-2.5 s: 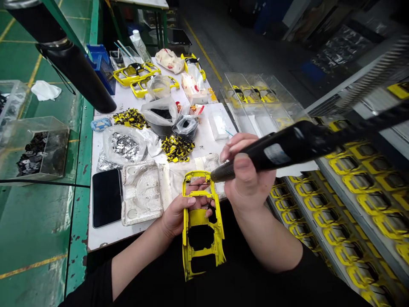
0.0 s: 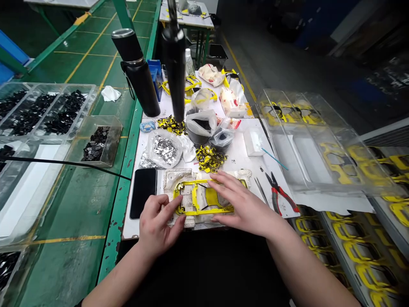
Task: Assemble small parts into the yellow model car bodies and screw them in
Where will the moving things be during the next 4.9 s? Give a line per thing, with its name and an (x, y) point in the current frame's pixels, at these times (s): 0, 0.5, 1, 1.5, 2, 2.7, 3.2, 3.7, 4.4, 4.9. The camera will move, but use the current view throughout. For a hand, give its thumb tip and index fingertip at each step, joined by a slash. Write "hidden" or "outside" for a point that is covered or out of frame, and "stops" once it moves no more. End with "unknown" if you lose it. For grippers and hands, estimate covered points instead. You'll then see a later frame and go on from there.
thin blue applicator stick: (274, 159) (274, 159) (270, 152) (287, 160) (258, 195) (217, 208) (219, 209) (218, 193) (216, 192) (271, 186)
left hand: (180, 212)/(182, 196) (179, 212)/(182, 196) (177, 211)/(181, 197) (178, 211)/(181, 197) (184, 221)/(180, 198) (186, 223)/(182, 197) (186, 221)/(182, 197) (185, 220)/(182, 198) (185, 220)/(182, 198) (181, 216)/(181, 198)
right hand: (214, 217)/(206, 182) (285, 164)/(289, 160) (273, 161)/(272, 158) (295, 168)/(290, 161) (275, 196)/(274, 192) (228, 211)/(227, 204) (230, 211)/(230, 205) (226, 198)/(227, 192) (223, 196)/(223, 190) (287, 183)/(291, 182)

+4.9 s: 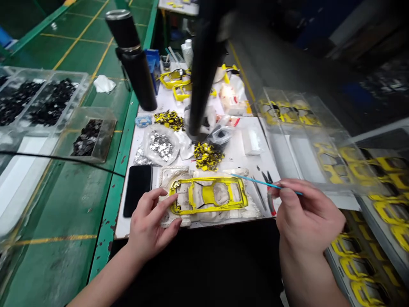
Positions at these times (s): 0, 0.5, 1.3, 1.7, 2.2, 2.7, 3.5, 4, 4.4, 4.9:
thin blue applicator stick: (270, 185) (273, 149) (270, 158) stops
metal tweezers: (259, 194) (259, 194) (259, 194) (258, 180) (248, 174) (214, 188) (202, 202) (195, 204) (187, 206) (187, 209)
small silver part: hidden hidden hidden hidden (162, 148) (187, 173) (190, 199) (185, 203) (176, 208) (177, 210)
left hand: (177, 215)/(177, 196) (180, 185)/(174, 176) (164, 152)/(162, 154) (162, 153)/(162, 152) (163, 150)/(164, 148) (183, 179)/(187, 176) (189, 204)/(194, 199) (183, 207)/(187, 200) (170, 208)/(171, 206) (173, 216)/(174, 210)
right hand: (286, 183)/(290, 182) (293, 156)/(284, 153) (259, 189)/(261, 190) (262, 186)/(260, 184) (253, 183)/(250, 178) (219, 190)/(219, 190) (208, 201)/(208, 205) (201, 204)/(203, 208) (195, 204)/(202, 209) (192, 206)/(203, 214)

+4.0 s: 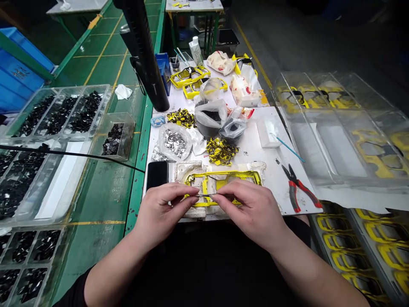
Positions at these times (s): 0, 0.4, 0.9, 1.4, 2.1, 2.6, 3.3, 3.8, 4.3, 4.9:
metal tweezers: (208, 195) (201, 199) (200, 202) (201, 202) (228, 192) (228, 193) (228, 186) (217, 188) (212, 189) (209, 190)
small silver part: (199, 194) (190, 200) (192, 202) (193, 201) (192, 199) (192, 199) (192, 199) hidden hidden hidden
small silver part: hidden hidden hidden hidden hidden hidden (178, 148) (201, 179) (200, 185) (198, 186)
left hand: (196, 198)/(200, 192) (185, 199)/(185, 197) (188, 207)/(189, 201) (188, 206)/(191, 201) (176, 150)/(175, 152) (172, 149)/(175, 146) (178, 151)/(178, 148) (197, 183)/(202, 182) (197, 189)/(201, 192) (196, 188)/(200, 192)
right hand: (214, 195)/(216, 199) (209, 196)/(216, 202) (206, 199)/(217, 207) (208, 199)/(217, 205) (227, 191)/(232, 195) (228, 192)/(230, 195) (230, 186)/(231, 189) (222, 189)/(222, 193) (217, 189)/(219, 195) (215, 190)/(218, 194)

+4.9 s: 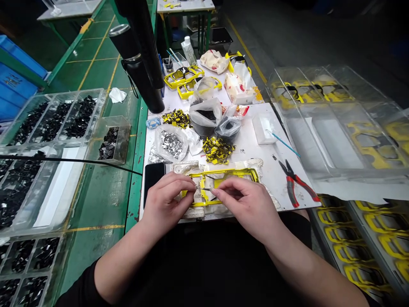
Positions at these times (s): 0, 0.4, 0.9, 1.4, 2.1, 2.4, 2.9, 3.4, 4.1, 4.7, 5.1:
metal tweezers: (206, 189) (205, 188) (205, 187) (201, 185) (197, 181) (198, 181) (198, 180) (198, 180) (261, 164) (266, 174) (271, 172)
small silver part: (195, 187) (195, 187) (194, 188) (189, 182) (189, 180) stops
left hand: (193, 189)/(197, 192) (191, 189)/(195, 193) (193, 190)/(196, 182) (188, 189)/(187, 185) (185, 188)/(186, 186) (185, 188)/(188, 183) (185, 188)/(187, 183) (186, 188)/(188, 183) (185, 186)/(187, 184) (170, 149)/(168, 149) (171, 149)/(170, 148)
right hand: (212, 190)/(216, 193) (212, 190)/(215, 193) (212, 188)/(215, 194) (207, 184)/(211, 190) (202, 181)/(208, 187) (202, 181)/(208, 187) (202, 181)/(209, 187) (202, 181)/(209, 187) (266, 172)/(264, 169) (270, 183)/(271, 186) (274, 180)/(274, 181)

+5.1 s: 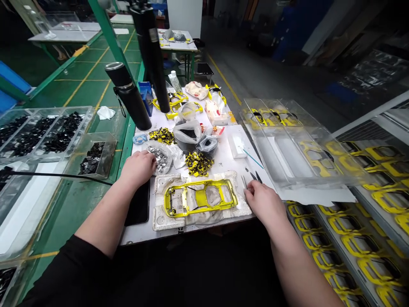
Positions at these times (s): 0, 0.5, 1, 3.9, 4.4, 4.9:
black electric screwdriver: (152, 55) (152, 55) (192, 127) hidden hidden hidden
metal tweezers: (245, 182) hidden hidden (236, 189) stops
left hand: (156, 163)/(155, 163) (155, 160)/(159, 160) (170, 152)/(185, 160) (199, 229)/(198, 227) (197, 228)/(192, 223) (189, 224)/(191, 220)
right hand: (248, 190)/(248, 191) (224, 154)/(227, 156) (178, 62)/(171, 93) unknown

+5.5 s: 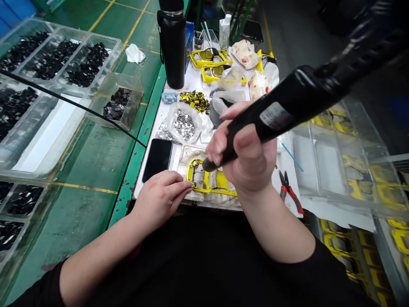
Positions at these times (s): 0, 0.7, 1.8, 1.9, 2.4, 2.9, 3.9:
black electric screwdriver: (268, 118) (221, 107) (206, 117) (204, 118) (205, 115) (204, 112) (207, 113)
right hand: (237, 121)/(224, 119) (188, 114)/(193, 112) (164, 138)/(189, 137) (162, 138)/(189, 137) (164, 133)/(187, 135) stops

